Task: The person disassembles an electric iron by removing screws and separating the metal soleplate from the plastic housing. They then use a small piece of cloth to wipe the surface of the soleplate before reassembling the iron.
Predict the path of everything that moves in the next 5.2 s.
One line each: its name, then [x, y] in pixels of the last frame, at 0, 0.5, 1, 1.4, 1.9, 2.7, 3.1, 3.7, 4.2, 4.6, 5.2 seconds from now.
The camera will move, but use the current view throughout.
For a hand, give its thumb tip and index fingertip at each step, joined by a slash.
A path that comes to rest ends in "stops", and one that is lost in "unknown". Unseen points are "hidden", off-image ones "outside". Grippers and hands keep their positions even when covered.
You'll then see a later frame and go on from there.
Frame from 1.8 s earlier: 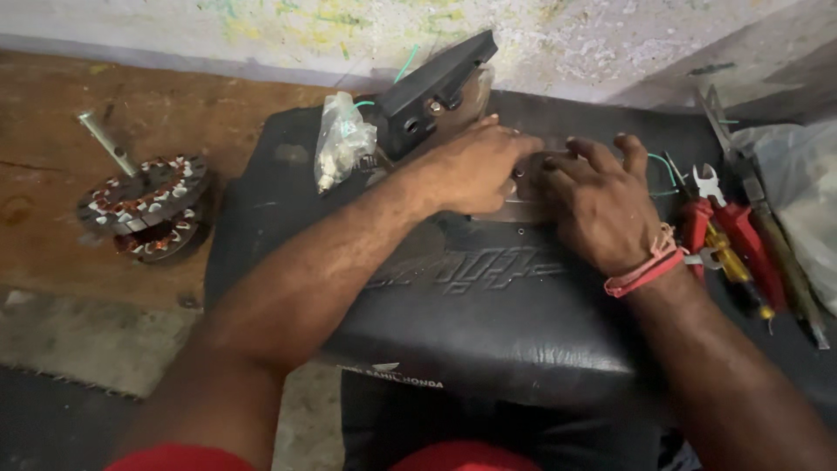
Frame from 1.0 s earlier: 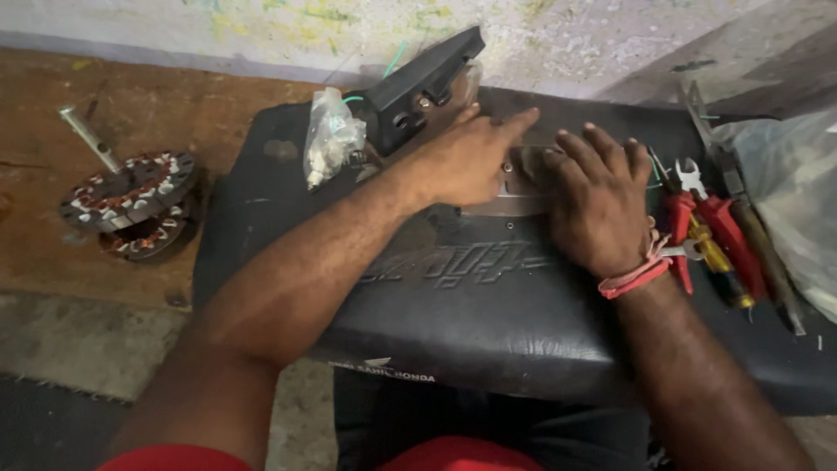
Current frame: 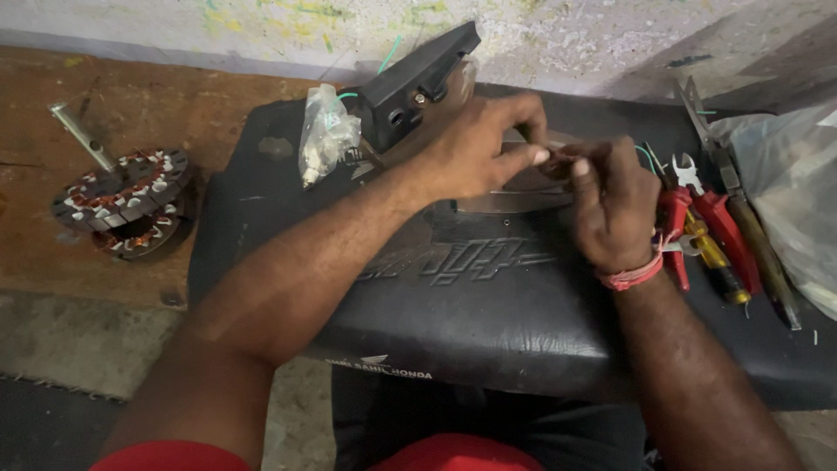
left hand: [547, 158]/[538, 144] [555, 168]/[544, 145] [542, 145]/[547, 141] [528, 127]/[540, 104] [495, 163]/[527, 123] [491, 175]/[524, 102] [494, 168]/[535, 94] [490, 167]/[526, 97] [499, 175]/[529, 91] [495, 170]/[523, 97] [495, 170]/[528, 87]
right hand: [579, 155]/[580, 154] [565, 175]/[574, 178] [542, 188]/[555, 165] [553, 167]/[566, 163] [534, 182]/[528, 162] [506, 205]/[519, 162] [502, 211]/[524, 156] [497, 208]/[516, 156] [505, 203]/[524, 156] [504, 201]/[519, 154] [553, 157]/[545, 149]

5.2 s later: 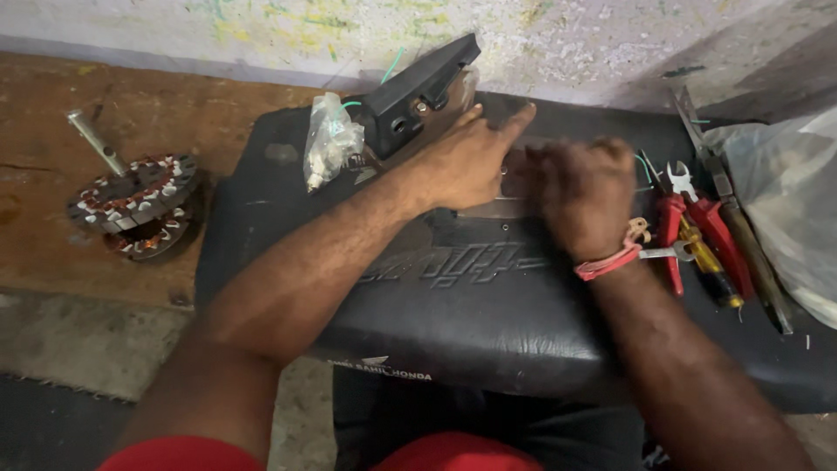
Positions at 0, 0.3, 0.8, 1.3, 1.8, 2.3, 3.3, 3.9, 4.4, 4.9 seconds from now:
left hand: [495, 174]/[528, 95] [489, 171]/[525, 95] [482, 175]/[518, 106] [489, 170]/[524, 97] [478, 181]/[518, 116] [495, 167]/[529, 93] [488, 168]/[526, 103] [493, 158]/[527, 89] [482, 119]/[527, 57] [474, 103]/[513, 44]
right hand: [551, 162]/[543, 154] [557, 180]/[558, 172] [523, 203]/[524, 172] [496, 214]/[517, 166] [492, 215]/[526, 160] [492, 214]/[518, 162] [492, 216]/[520, 165] [498, 218]/[514, 170] [736, 104]/[728, 98] [658, 189]/[659, 175]

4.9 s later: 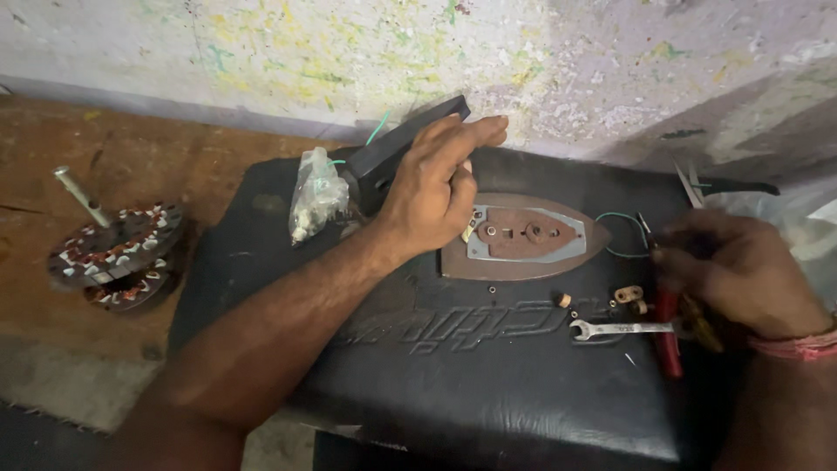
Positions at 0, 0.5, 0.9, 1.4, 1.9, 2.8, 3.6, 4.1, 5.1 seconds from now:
small silver wrench: [624, 328] [598, 339] [633, 283] [563, 239] [554, 246] [541, 257] [546, 260] [529, 257] [499, 263]
left hand: [460, 172]/[497, 119] [460, 172]/[504, 128] [496, 253]/[518, 188] [504, 258]/[531, 185] [506, 267]/[505, 211] [512, 267]/[500, 207] [511, 270]/[501, 203] [498, 274]/[503, 215] [500, 271]/[502, 212]
right hand: [658, 257]/[658, 241] [612, 335]/[607, 303] [650, 277]/[641, 263] [582, 228]/[580, 217] [568, 232]/[577, 219] [562, 255]/[560, 235] [566, 254]/[580, 246] [567, 233]/[561, 219] [531, 239]/[542, 231]

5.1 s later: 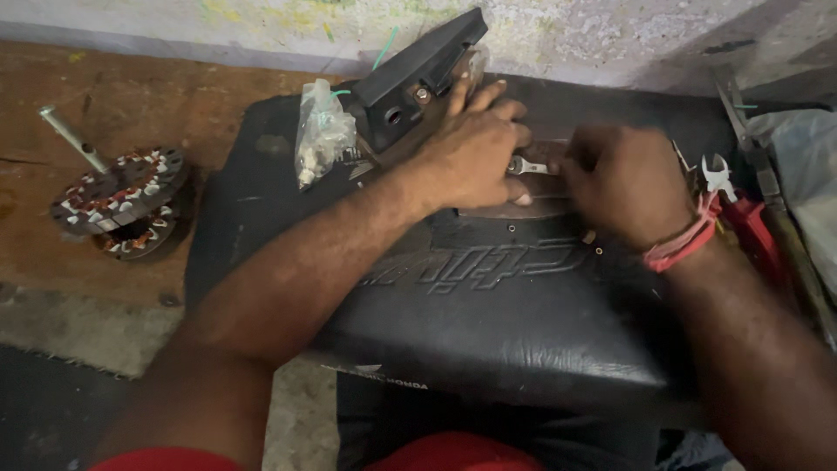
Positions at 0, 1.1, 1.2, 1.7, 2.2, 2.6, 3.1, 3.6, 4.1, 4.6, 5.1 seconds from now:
iron top housing with black handle: [417, 82] [417, 82] [417, 82] [417, 82] [443, 87] [448, 66] [463, 59] [506, 67] [522, 59] stops
small silver wrench: [536, 167] [542, 166] [542, 169] [705, 141] [721, 185] stops
tiny brass washer: [645, 239] [645, 239] [645, 239] [645, 239] [645, 239] hidden hidden hidden [540, 132] [528, 133] [525, 135]
left hand: [522, 203]/[525, 140] [527, 195]/[515, 146] [524, 196]/[516, 142] [517, 111]/[510, 44] [428, 85]/[419, 24] [416, 34]/outside [441, 14]/outside [470, 35]/[473, 31] [478, 44]/[478, 35] stops
right hand: [558, 166]/[570, 157] [545, 179]/[567, 155] [553, 165]/[565, 155] [732, 145]/[730, 132] [718, 155]/[722, 137] [678, 221]/[661, 202] [660, 242]/[647, 224] [652, 179]/[659, 179] [554, 138]/[568, 142] [539, 135]/[550, 128] [537, 134]/[543, 121]

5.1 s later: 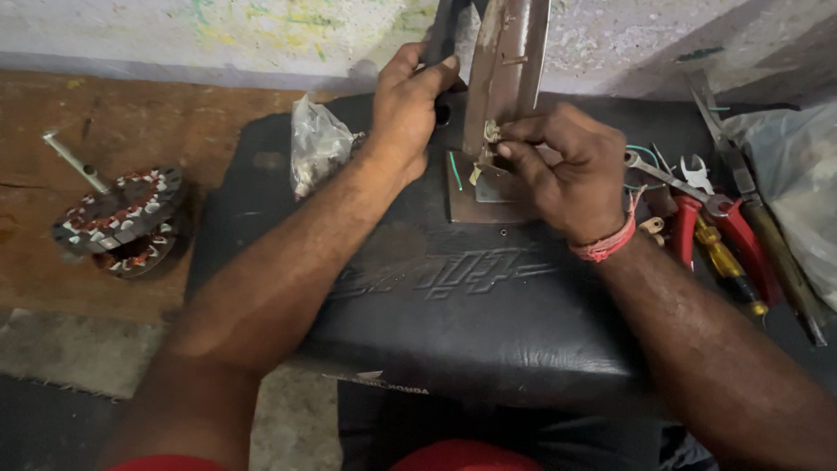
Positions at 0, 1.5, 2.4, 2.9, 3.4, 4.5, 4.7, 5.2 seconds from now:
iron top housing with black handle: [494, 71] [499, 74] [501, 77] stops
left hand: [450, 62]/[453, 50] [455, 58]/[459, 41] [454, 56]/[461, 36] [459, 62]/[464, 39] [458, 60]/[461, 35] [466, 62]/[464, 30] [465, 61]/[462, 30] [461, 57]/[458, 36]
right hand: [508, 142]/[513, 130] [504, 159]/[525, 144] [514, 161]/[537, 146] [510, 161]/[520, 146] [511, 152]/[524, 152] [517, 157]/[522, 147] [513, 168]/[521, 143] [515, 153]/[524, 143]

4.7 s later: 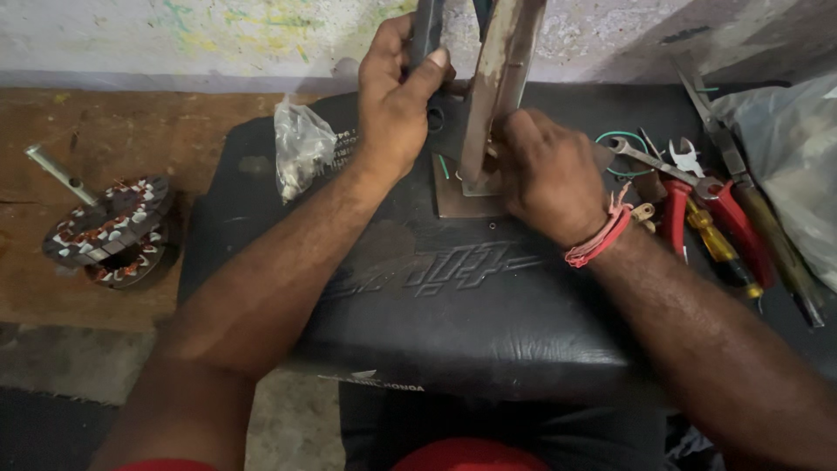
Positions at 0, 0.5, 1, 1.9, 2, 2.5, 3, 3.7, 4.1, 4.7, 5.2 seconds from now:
iron top housing with black handle: [487, 76] [482, 74] [484, 77] [473, 86] [473, 84] [475, 88] [466, 79] [477, 75] stops
tiny brass nut: [574, 240] [574, 240] [574, 240] [574, 240] [571, 240] hidden hidden [483, 126] stops
left hand: [441, 55]/[436, 24] [437, 52]/[433, 30] [439, 55]/[435, 30] [430, 53]/[426, 26] [429, 54]/[424, 24] [432, 56]/[430, 29] [417, 48]/[419, 24] [431, 52]/[427, 27] [430, 52]/[428, 28] stops
right hand: [495, 160]/[501, 135] [495, 145]/[504, 135] [503, 144]/[509, 136] [590, 245]/[598, 232] [574, 247]/[591, 235] [584, 233]/[593, 222] [532, 80]/[539, 74] [493, 134]/[511, 136] [495, 132]/[507, 136] stops

